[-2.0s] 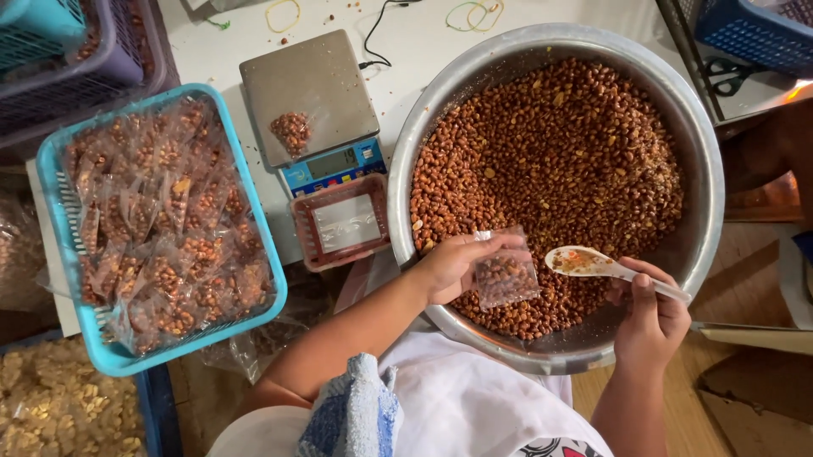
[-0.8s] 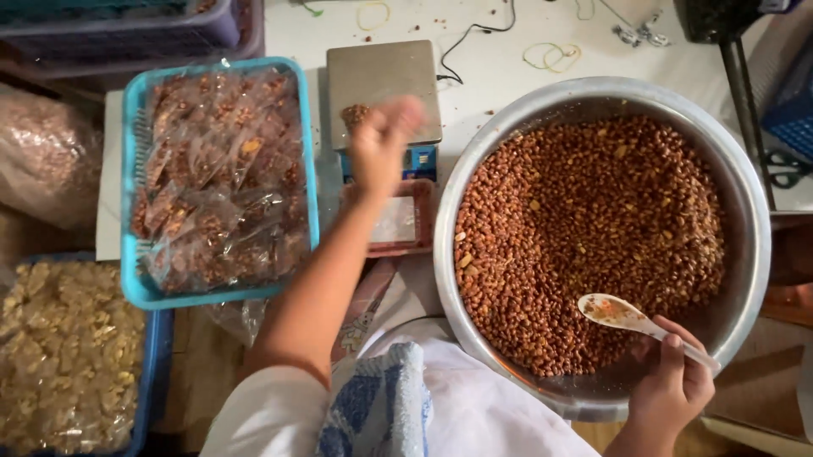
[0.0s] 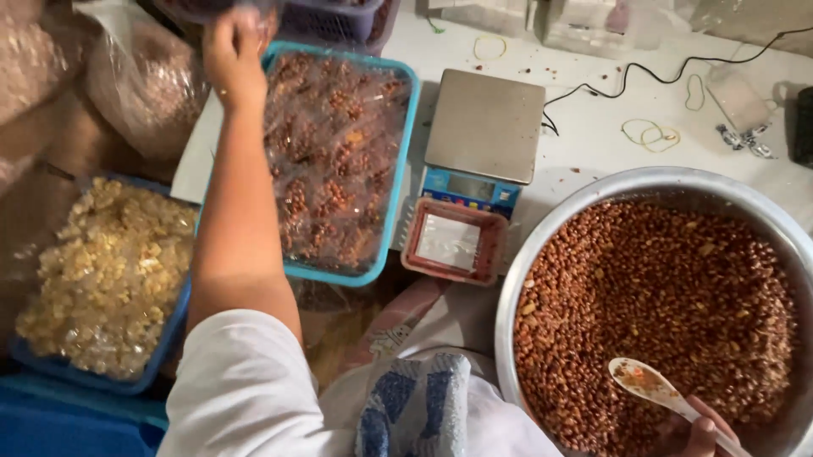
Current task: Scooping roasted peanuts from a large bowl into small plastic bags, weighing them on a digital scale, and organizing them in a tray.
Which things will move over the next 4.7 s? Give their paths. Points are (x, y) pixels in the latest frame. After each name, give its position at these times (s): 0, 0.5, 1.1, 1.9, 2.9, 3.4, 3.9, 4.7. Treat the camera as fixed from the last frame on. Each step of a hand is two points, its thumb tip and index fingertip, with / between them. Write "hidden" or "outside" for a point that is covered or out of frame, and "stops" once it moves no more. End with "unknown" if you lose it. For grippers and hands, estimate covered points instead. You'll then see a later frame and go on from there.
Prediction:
white plastic spoon: (666, 395) (666, 394) (669, 408) (620, 394) (678, 381) (738, 390) (608, 387) (639, 375)
small clear peanut bag: hidden hidden hidden hidden (548, 291) (606, 349) (505, 149) (501, 148)
left hand: (252, 27)/(259, 33) (298, 56)/(276, 47) (308, 58)/(279, 40) (441, 255)/(446, 240) (549, 301)/(553, 297) (603, 361)/(616, 354) (517, 163)/(523, 141) (450, 236)/(456, 224)
right hand: (707, 403)/(693, 398) (702, 397)/(697, 396) (708, 426)/(699, 418) (632, 403)/(623, 403) (727, 401)/(707, 385) (748, 414)/(738, 400) (635, 394)/(619, 389) (677, 384)/(659, 374)

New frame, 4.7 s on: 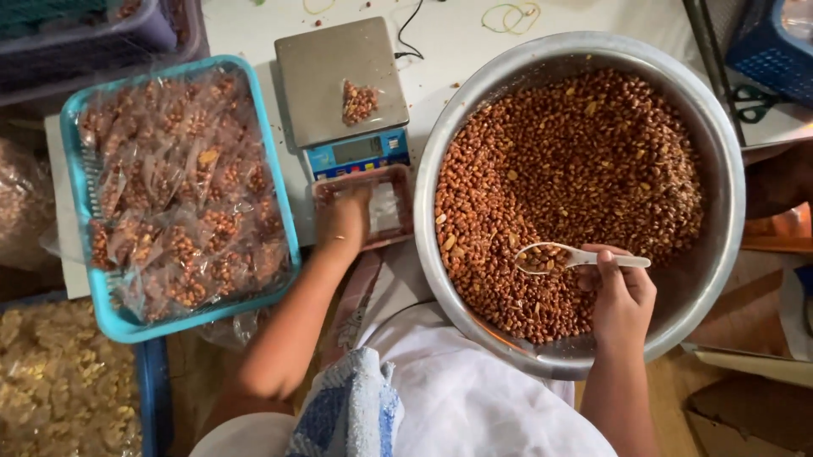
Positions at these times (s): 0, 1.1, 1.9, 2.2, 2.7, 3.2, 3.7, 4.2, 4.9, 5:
white plastic spoon: (572, 258) (568, 263) (567, 258) (569, 265) (652, 281) (566, 275) (583, 248) (626, 233) (605, 258) (617, 258)
small clear peanut bag: (360, 102) (360, 102) (102, 140) (113, 167) hidden hidden hidden hidden hidden hidden
small clear peanut bag: hidden (450, 139) (328, 87) (328, 87) (328, 87) (328, 87) (328, 87) (328, 87) (328, 87) (357, 61)
small clear peanut bag: hidden hidden hidden hidden hidden hidden (435, 196) (529, 249) (339, 66) (339, 72)
left hand: (366, 208)/(368, 193) (451, 147)/(460, 141) (114, 130)/(107, 127) (135, 171)/(121, 160) (201, 135)/(170, 112) (373, 236)/(368, 207) (443, 200)/(449, 207) (530, 270)/(538, 247) (373, 90)/(348, 55) (373, 69)/(366, 43)
right hand: (604, 250)/(588, 248) (587, 268)/(574, 260) (597, 254)/(588, 250) (598, 262)/(588, 258) (677, 283)/(674, 275) (591, 269)/(578, 269) (622, 243)/(605, 241) (659, 262)/(637, 242) (639, 259)/(623, 256) (652, 259)/(635, 254)

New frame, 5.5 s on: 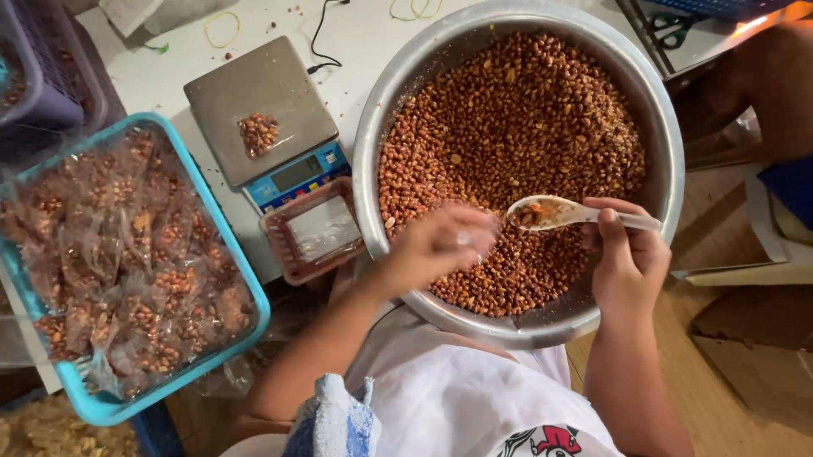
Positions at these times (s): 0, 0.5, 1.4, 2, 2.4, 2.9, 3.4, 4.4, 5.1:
white plastic spoon: (572, 213) (574, 211) (600, 207) (572, 217) (574, 209) (579, 204) (579, 198) (571, 201) (512, 202)
small clear peanut bag: (467, 239) (484, 247) (387, 159) (241, 104) (241, 104) (241, 104) (241, 104) (91, 273) hidden
small clear peanut bag: (260, 133) (260, 133) (260, 133) (283, 139) (477, 243) (490, 237) (462, 241) (83, 271) hidden
left hand: (475, 253)/(482, 233) (492, 270)/(503, 226) (358, 148)/(394, 160) (275, 142)/(274, 137) (479, 264)/(489, 216) (497, 266)/(500, 208) (464, 242)/(469, 240) (101, 272)/(102, 260) (316, 255)/(325, 227)
right hand: (609, 209)/(590, 206) (614, 206)/(595, 203) (638, 206)/(623, 199) (609, 212)/(593, 209) (613, 208)/(595, 203) (622, 203)/(603, 197) (622, 198)/(606, 190) (616, 199)/(601, 189) (529, 217)/(515, 213)

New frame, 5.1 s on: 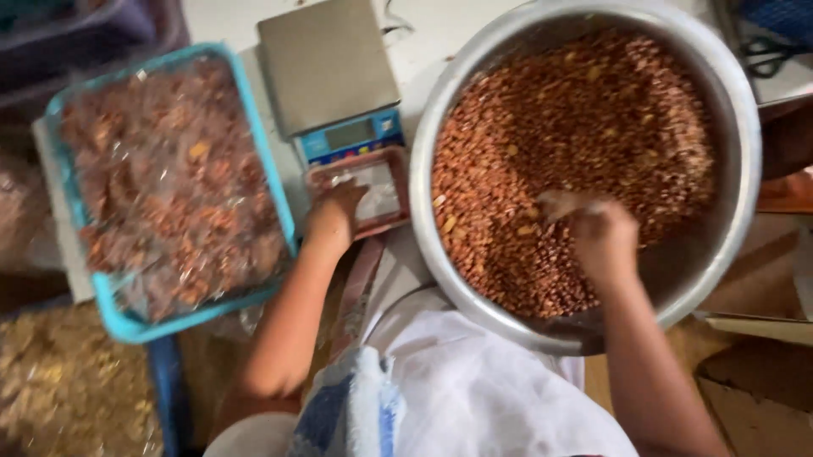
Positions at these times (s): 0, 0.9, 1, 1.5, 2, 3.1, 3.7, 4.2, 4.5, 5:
white plastic spoon: (568, 203) (605, 216) (633, 208) (662, 207) (580, 264) (630, 203) (566, 244) (574, 240) (587, 243) (620, 221)
small clear peanut bag: hidden (473, 196) (523, 224) (563, 227) (354, 88) (333, 93) (333, 93) (333, 93) (342, 91) (358, 88)
small clear peanut bag: hidden hidden hidden hidden hidden (510, 225) (483, 187) (432, 73) (343, 26) (312, 50)
left hand: (355, 219)/(367, 193) (475, 201)/(484, 212) (514, 234)/(508, 241) (547, 235)/(556, 223) (368, 98)/(352, 67) (520, 243)/(519, 233) (497, 161)/(492, 168) (431, 49)/(439, 49) (355, 29)/(364, 25) (335, 73)/(343, 65)
right hand: (583, 222)/(568, 216) (641, 212)/(623, 207) (675, 208)/(653, 202) (674, 229)/(666, 212) (603, 259)/(589, 257) (667, 208)/(649, 200) (580, 238)/(573, 242) (604, 231)/(586, 234) (616, 236)/(598, 237) (658, 222)/(639, 219)

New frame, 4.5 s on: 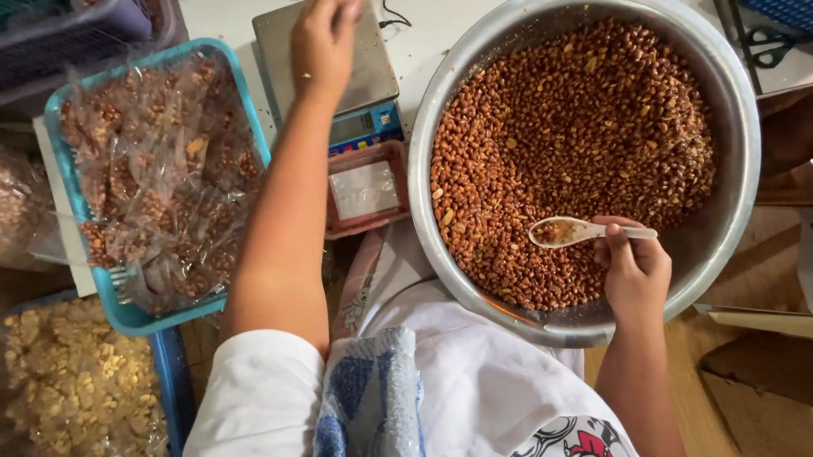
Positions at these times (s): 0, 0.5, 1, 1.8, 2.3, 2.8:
white plastic spoon: (584, 231) (616, 208) (654, 211) (646, 205) (564, 224) (575, 222)
small clear peanut bag: (335, 77) (351, 73) (556, 232) (543, 224) (434, 149) (324, 73)
small clear peanut bag: (337, 13) (306, 37) (306, 37) (306, 37) (303, 35) (474, 125)
left hand: (349, 15)/(358, 10) (330, 60)/(337, 51) (538, 266)/(555, 222) (537, 232)/(549, 220) (337, 78)/(325, 42) (444, 100)/(460, 102)
right hand: (613, 223)/(595, 224) (655, 208)/(636, 205) (706, 218)/(679, 207) (689, 219)/(675, 206) (592, 224)/(576, 222) (602, 219)/(587, 216)

